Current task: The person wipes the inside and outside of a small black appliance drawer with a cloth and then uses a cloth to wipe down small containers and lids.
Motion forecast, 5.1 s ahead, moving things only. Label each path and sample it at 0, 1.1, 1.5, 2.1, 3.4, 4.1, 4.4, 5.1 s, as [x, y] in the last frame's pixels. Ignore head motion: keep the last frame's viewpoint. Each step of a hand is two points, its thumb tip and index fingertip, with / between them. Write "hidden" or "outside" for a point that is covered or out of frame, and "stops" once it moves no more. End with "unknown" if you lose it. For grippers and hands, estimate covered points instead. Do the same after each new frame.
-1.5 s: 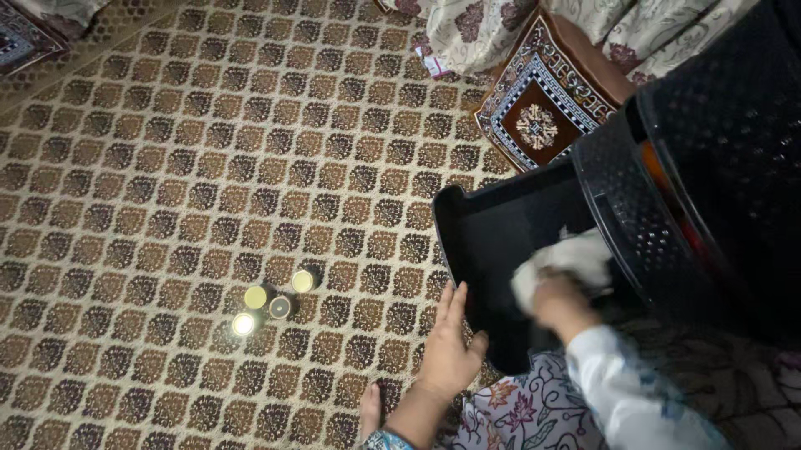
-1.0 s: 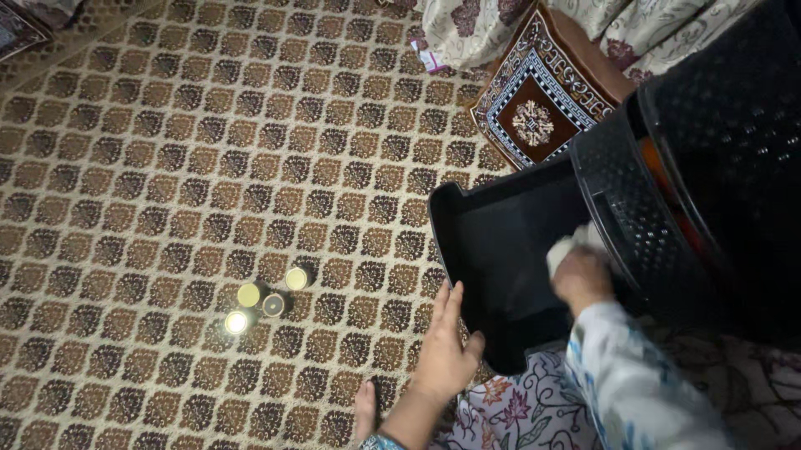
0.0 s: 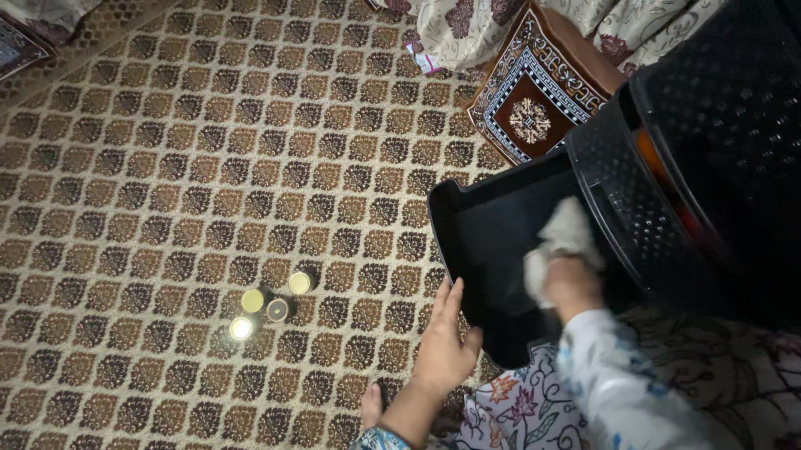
off-white cleaning cloth: [561, 245] [554, 207] [481, 235] [519, 236] [566, 221] [586, 232] [509, 235] [537, 223]
left hand: [473, 335]/[455, 281] [476, 337]/[455, 282] [476, 337]/[454, 282] [479, 339]/[458, 283] [481, 337]/[457, 283] [488, 331]/[463, 279] stops
right hand: [551, 272]/[552, 269] [543, 235]/[539, 205] [496, 268]/[481, 242] [515, 266]/[511, 248] [545, 246]/[549, 218] [566, 257]/[579, 231] [500, 274]/[495, 258] [526, 250]/[515, 231]

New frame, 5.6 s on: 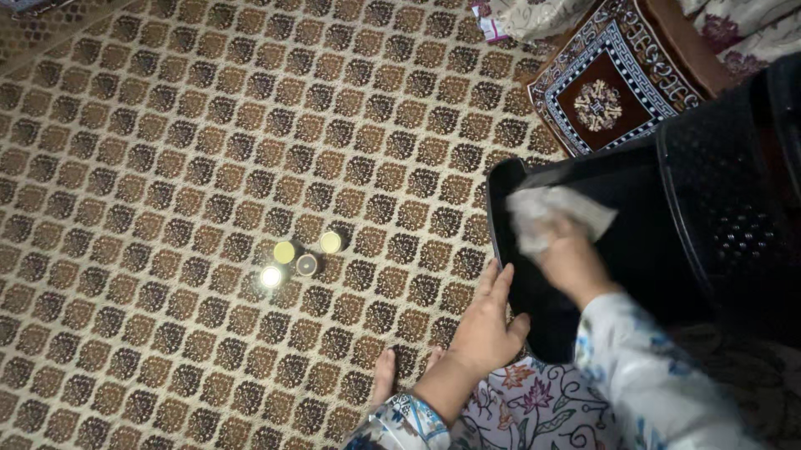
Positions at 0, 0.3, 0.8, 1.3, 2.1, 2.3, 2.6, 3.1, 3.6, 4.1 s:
off-white cleaning cloth: [553, 215] [599, 212] [613, 210] [633, 220] [571, 272] [626, 250] [570, 259] [581, 229] [597, 213] [618, 199]
right hand: [543, 251]/[535, 220] [569, 243]/[565, 211] [583, 237]/[586, 209] [591, 239]/[605, 210] [542, 296]/[541, 279] [599, 276]/[603, 275] [548, 300]/[543, 287] [554, 266]/[550, 237] [569, 242]/[566, 208] [587, 216]/[587, 192]

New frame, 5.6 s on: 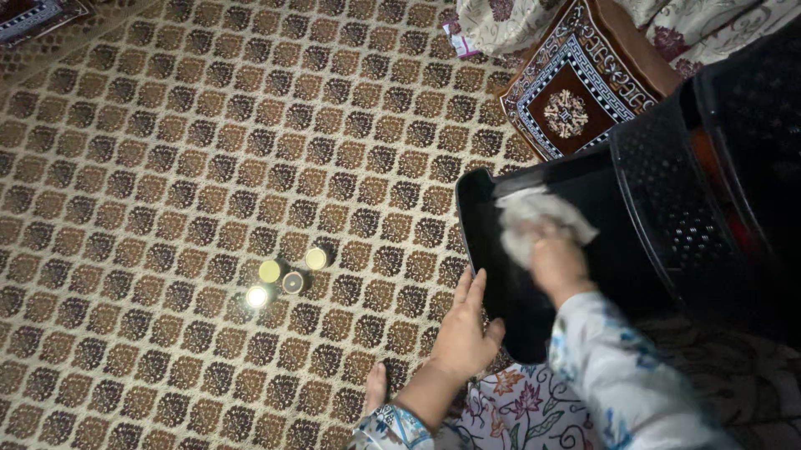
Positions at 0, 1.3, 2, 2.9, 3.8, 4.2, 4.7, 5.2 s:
off-white cleaning cloth: [541, 221] [595, 243] [547, 209] [585, 226] [519, 247] [579, 256] [533, 248] [355, 302]
left hand: [498, 325]/[477, 269] [493, 326]/[471, 273] [498, 324]/[477, 270] [498, 324]/[478, 270] [505, 324]/[480, 271] [508, 329]/[488, 276] [510, 324]/[472, 268] [360, 345]/[360, 317]
right hand: [536, 246]/[527, 222] [575, 259]/[583, 248] [526, 234]/[520, 208] [557, 259]/[571, 224] [518, 297]/[511, 275] [560, 271]/[559, 260] [526, 267]/[536, 244] [351, 320]/[349, 291]

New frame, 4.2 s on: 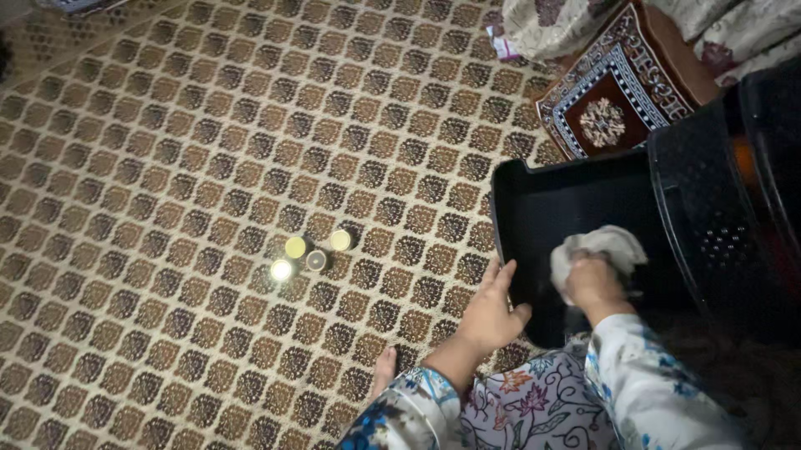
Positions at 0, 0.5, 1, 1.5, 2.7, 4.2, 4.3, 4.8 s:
off-white cleaning cloth: [596, 256] [556, 235] [381, 271] [372, 246] [311, 249] [46, 370] [108, 358] outside
small glass jar with gold lid: [342, 240] [342, 240] [342, 240] [342, 240] [297, 268] [114, 371] [98, 358] [138, 347]
left hand: [524, 312]/[508, 262] [528, 304]/[495, 249] [383, 312]/[384, 287] [337, 305]/[330, 285] [282, 270]/[287, 257] outside/[89, 334] outside/[83, 324] [154, 349]/[168, 298]
right hand: [576, 269]/[576, 259] [548, 252]/[559, 232] [377, 286]/[376, 260] [365, 243]/[374, 231] [310, 282]/[309, 233] outside/[16, 315] [93, 356]/[113, 320] outside

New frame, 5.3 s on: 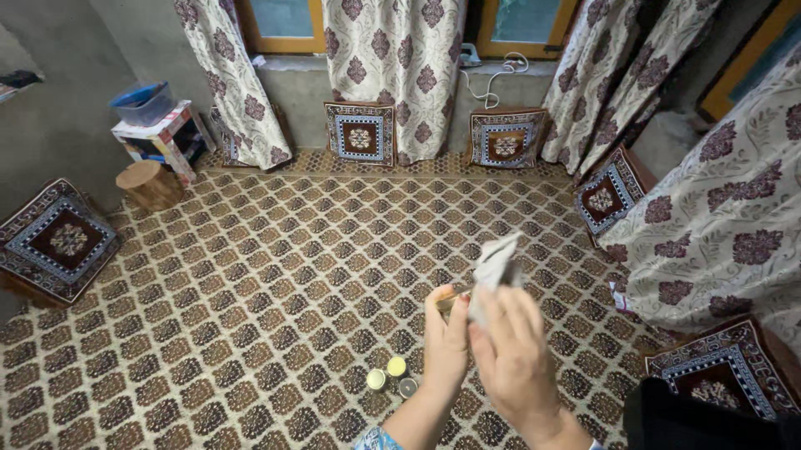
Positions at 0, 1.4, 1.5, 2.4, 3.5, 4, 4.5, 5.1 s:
off-white cleaning cloth: [496, 273] [529, 331] [524, 314] [526, 336] [463, 340] [442, 335] [438, 334] [425, 328]
small glass jar with gold lid: [451, 307] [503, 318] [491, 313] [503, 327] [443, 322] [421, 328] [418, 326] [403, 321]
left hand: [461, 300]/[453, 288] [479, 305]/[493, 301] [504, 311]/[490, 298] [482, 313]/[501, 304] [416, 310]/[435, 315] [401, 321]/[416, 309] [397, 319]/[415, 310] [404, 320]/[399, 303]
right hand: [477, 325]/[483, 297] [545, 301]/[526, 282] [533, 312]/[527, 285] [543, 306]/[521, 286] [474, 314]/[451, 296] [460, 305]/[440, 289] [453, 305]/[437, 287] [421, 329]/[413, 315]

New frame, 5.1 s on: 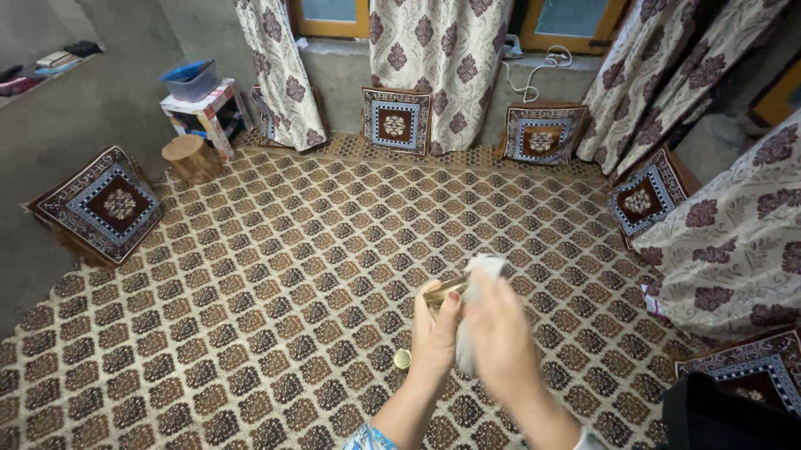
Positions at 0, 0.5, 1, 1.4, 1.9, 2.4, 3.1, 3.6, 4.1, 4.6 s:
off-white cleaning cloth: [476, 305] [496, 323] [498, 339] [488, 307] [478, 310] [495, 308] [547, 331] [583, 340] [618, 372] [585, 315]
small glass jar with gold lid: [448, 299] [474, 308] [471, 313] [461, 301] [460, 305] [468, 310] [519, 317] [554, 316] [565, 312] [560, 333]
left hand: [451, 297]/[443, 282] [454, 295]/[461, 290] [450, 300]/[470, 290] [462, 298]/[449, 286] [461, 296]/[457, 290] [477, 295]/[486, 300] [495, 299]/[516, 295] [550, 317]/[535, 294] [607, 352]/[547, 277] [608, 356]/[579, 292]
right hand: [473, 305]/[462, 292] [506, 290]/[488, 274] [507, 287]/[484, 273] [497, 288]/[485, 270] [495, 298]/[481, 281] [504, 306]/[502, 274] [563, 292]/[537, 273] [604, 302]/[572, 285] [634, 335]/[603, 336] [586, 338]/[582, 319]

